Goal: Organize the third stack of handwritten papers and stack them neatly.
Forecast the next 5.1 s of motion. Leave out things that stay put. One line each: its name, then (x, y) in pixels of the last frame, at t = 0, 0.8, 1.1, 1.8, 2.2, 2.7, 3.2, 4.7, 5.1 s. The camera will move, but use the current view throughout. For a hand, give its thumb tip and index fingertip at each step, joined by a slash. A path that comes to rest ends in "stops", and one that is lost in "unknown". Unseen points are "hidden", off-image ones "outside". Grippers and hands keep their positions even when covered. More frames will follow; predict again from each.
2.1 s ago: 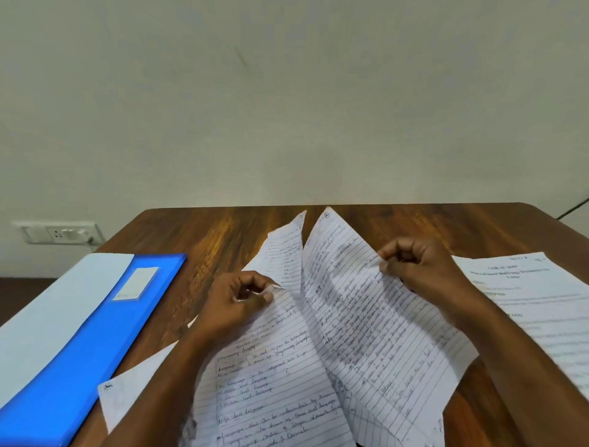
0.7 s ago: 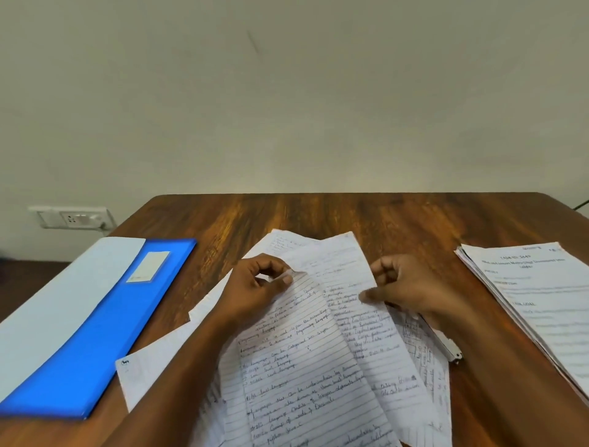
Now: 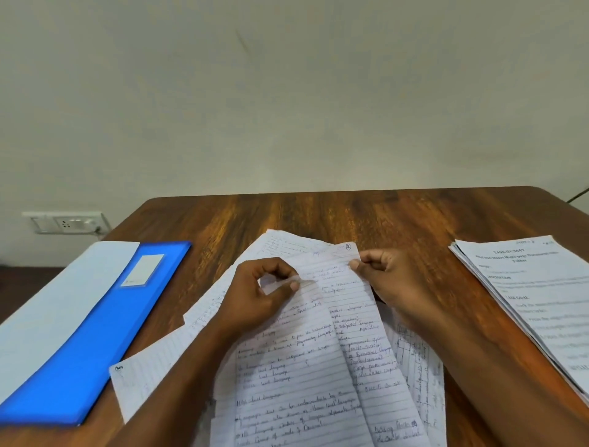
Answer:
handwritten lined sheet headed Programming Languages: (290, 378) (309, 387) (313, 389) (327, 385) (271, 382) (263, 393) (260, 397) (312, 385) (303, 387)
handwritten lined sheet headed Java: (361, 341) (377, 380) (383, 387) hidden hidden hidden hidden hidden hidden
handwritten lined sheet, page 3: (262, 251) (262, 251) (262, 251) (262, 251) (298, 272) (309, 306) (315, 314) (346, 317) (357, 360)
left hand: (298, 279)/(300, 278) (303, 272)/(301, 269) (304, 272)/(296, 265) (293, 272)/(296, 270) (269, 274)/(274, 272) (282, 289)/(287, 291) (282, 297)/(284, 299) (301, 278)/(304, 276) (302, 276)/(307, 270)
right hand: (352, 265)/(346, 264) (326, 280)/(317, 286) (321, 275)/(314, 285) (324, 278)/(316, 282) (334, 311)/(305, 305) (333, 297)/(335, 280) (339, 281)/(343, 265) (340, 273)/(336, 278) (325, 286)/(317, 292)

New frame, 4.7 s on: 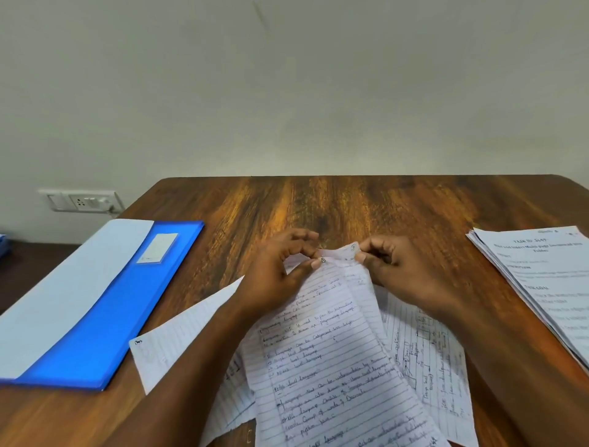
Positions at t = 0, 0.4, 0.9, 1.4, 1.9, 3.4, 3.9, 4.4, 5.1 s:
handwritten lined sheet headed Programming Languages: (327, 364) (318, 365) (328, 361) (341, 366) (300, 364) (301, 370) (307, 368) (312, 369) (341, 364)
handwritten lined sheet, page 3: (364, 300) (373, 342) hidden hidden hidden hidden hidden hidden hidden
handwritten lined sheet with box diagram: hidden hidden hidden hidden (385, 330) (393, 356) (395, 354) (396, 355) (432, 395)
left hand: (318, 260)/(321, 258) (319, 258)/(324, 252) (313, 252)/(315, 240) (299, 252)/(309, 258) (289, 259)/(300, 261) (303, 275)/(313, 277) (306, 267)/(314, 269) (306, 262)/(316, 263) (318, 258)/(317, 239)
right hand: (357, 256)/(353, 262) (342, 269)/(333, 275) (333, 266)/(327, 265) (354, 263)/(350, 254) (368, 290)/(377, 285) (345, 263)/(343, 267) (355, 253)/(349, 251) (350, 251)/(344, 260) (331, 273)/(323, 265)

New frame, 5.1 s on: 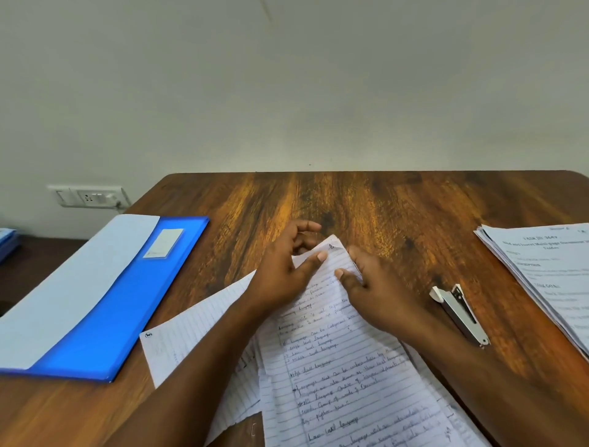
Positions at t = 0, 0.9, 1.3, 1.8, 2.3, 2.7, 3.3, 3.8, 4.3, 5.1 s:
handwritten lined sheet headed Programming Languages: (345, 359) (283, 352) (283, 353) (284, 359) (295, 359) (304, 361) (312, 347) (305, 347) (295, 348) (282, 357)
handwritten lined sheet, page 5: (189, 336) (357, 311) (333, 274) (388, 362) (384, 345) (387, 337) (379, 336) hidden hidden hidden
handwritten lined sheet, page 6: hidden hidden hidden hidden hidden hidden (406, 346) (406, 346) (386, 321) (366, 325)
left hand: (323, 254)/(321, 234) (270, 250)/(277, 249) (271, 252)/(278, 250) (280, 259)/(291, 257) (298, 259)/(305, 261) (307, 262)/(315, 265) (301, 243)/(307, 241) (281, 246)/(288, 241) (273, 247)/(281, 246) (285, 257)/(291, 256)
right hand: (336, 268)/(328, 261) (344, 290)/(373, 276) (323, 304)/(353, 293) (322, 299)/(352, 294) (335, 283)/(350, 252) (349, 261)/(344, 261) (343, 270)/(333, 277) (347, 287)/(350, 270) (369, 296)/(388, 292) (352, 288)/(362, 258)

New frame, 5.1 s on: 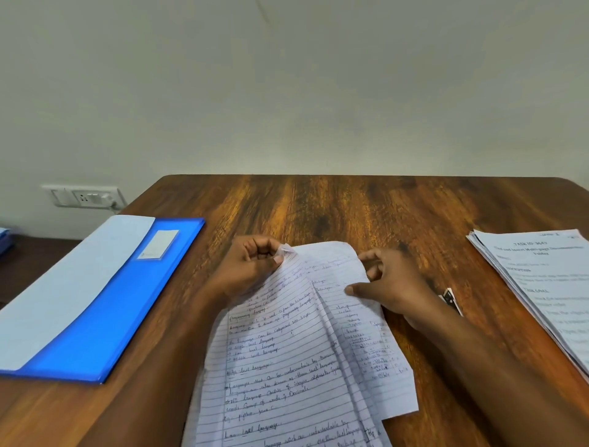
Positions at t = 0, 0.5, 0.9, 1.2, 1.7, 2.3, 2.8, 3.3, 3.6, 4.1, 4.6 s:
handwritten lined sheet headed Programming Languages: (276, 359) (276, 364) (281, 365) (293, 364) (310, 352) (333, 286) (354, 199) (337, 208) (333, 209) (342, 273) (322, 298)
handwritten lined sheet, page 6: (359, 327) (354, 322) (357, 323) (372, 341) (374, 347) hidden hidden hidden hidden hidden hidden
left hand: (280, 260)/(287, 259) (294, 266)/(300, 263) (297, 266)/(303, 265) (300, 259)/(305, 253) (303, 251)/(307, 246) (289, 226)/(233, 197) (309, 233)/(316, 222) (319, 251)/(319, 236) (311, 253)/(315, 240) (314, 284)/(320, 257) (302, 245)/(304, 233)
right hand: (347, 292)/(357, 262) (363, 272)/(355, 248) (360, 267)/(353, 248) (341, 263)/(334, 264) (333, 268)/(333, 281) (372, 225)/(368, 219) (415, 200)/(416, 195) (382, 221)/(380, 210) (370, 231)/(363, 223) (401, 218)/(393, 207) (372, 222)/(385, 204)

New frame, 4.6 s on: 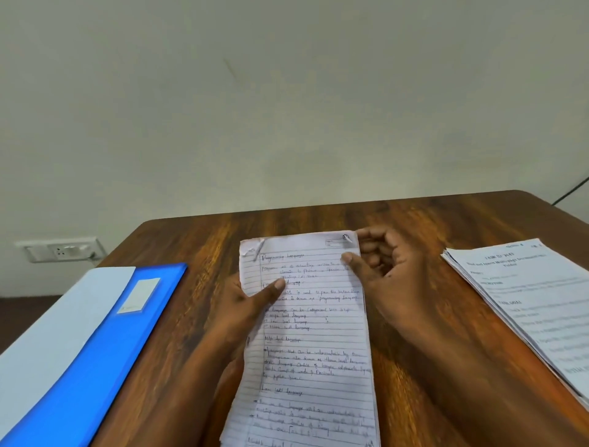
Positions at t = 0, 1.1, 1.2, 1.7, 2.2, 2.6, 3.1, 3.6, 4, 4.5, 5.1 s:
handwritten lined sheet headed Programming Languages: (306, 336) (304, 338) (303, 338) (300, 346) (298, 349) (300, 349) (310, 351) (314, 360) (311, 363) (312, 363) (320, 364)
left hand: (282, 285)/(283, 271) (283, 285)/(286, 276) (282, 285)/(284, 274) (287, 292)/(292, 282) (287, 295)/(291, 281) (287, 297)/(290, 280) (292, 300)/(295, 285) (289, 285)/(277, 262) (264, 266)/(267, 258) (280, 279)/(268, 264) (271, 274)/(271, 265)
right hand: (346, 256)/(355, 237) (342, 260)/(347, 246) (344, 256)/(349, 247) (364, 257)/(363, 247) (370, 249)/(362, 247) (364, 260)/(359, 256) (367, 255)/(360, 254) (349, 271)/(344, 264) (346, 271)/(341, 267) (344, 272)/(340, 268) (340, 276)/(343, 265)

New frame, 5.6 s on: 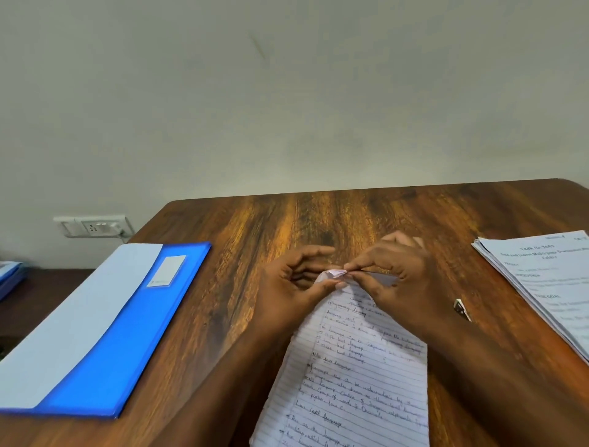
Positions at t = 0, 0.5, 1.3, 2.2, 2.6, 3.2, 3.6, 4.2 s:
handwritten lined sheet headed Programming Languages: (354, 359) (353, 362) (323, 320) (307, 263) (300, 268) (302, 264) (298, 267) (302, 273)
left hand: (338, 280)/(329, 250) (330, 277)/(326, 263) (254, 240)/(253, 236) (290, 266)/(287, 255) (285, 261)/(273, 266) (287, 263)/(279, 249) (283, 267)/(275, 252) (287, 272)/(280, 255)
right hand: (348, 275)/(349, 265) (352, 273)/(352, 269) (346, 287)/(363, 248) (360, 278)/(356, 271) (363, 277)/(355, 262) (374, 300)/(379, 292) (380, 276)/(367, 275) (350, 277)/(361, 251)

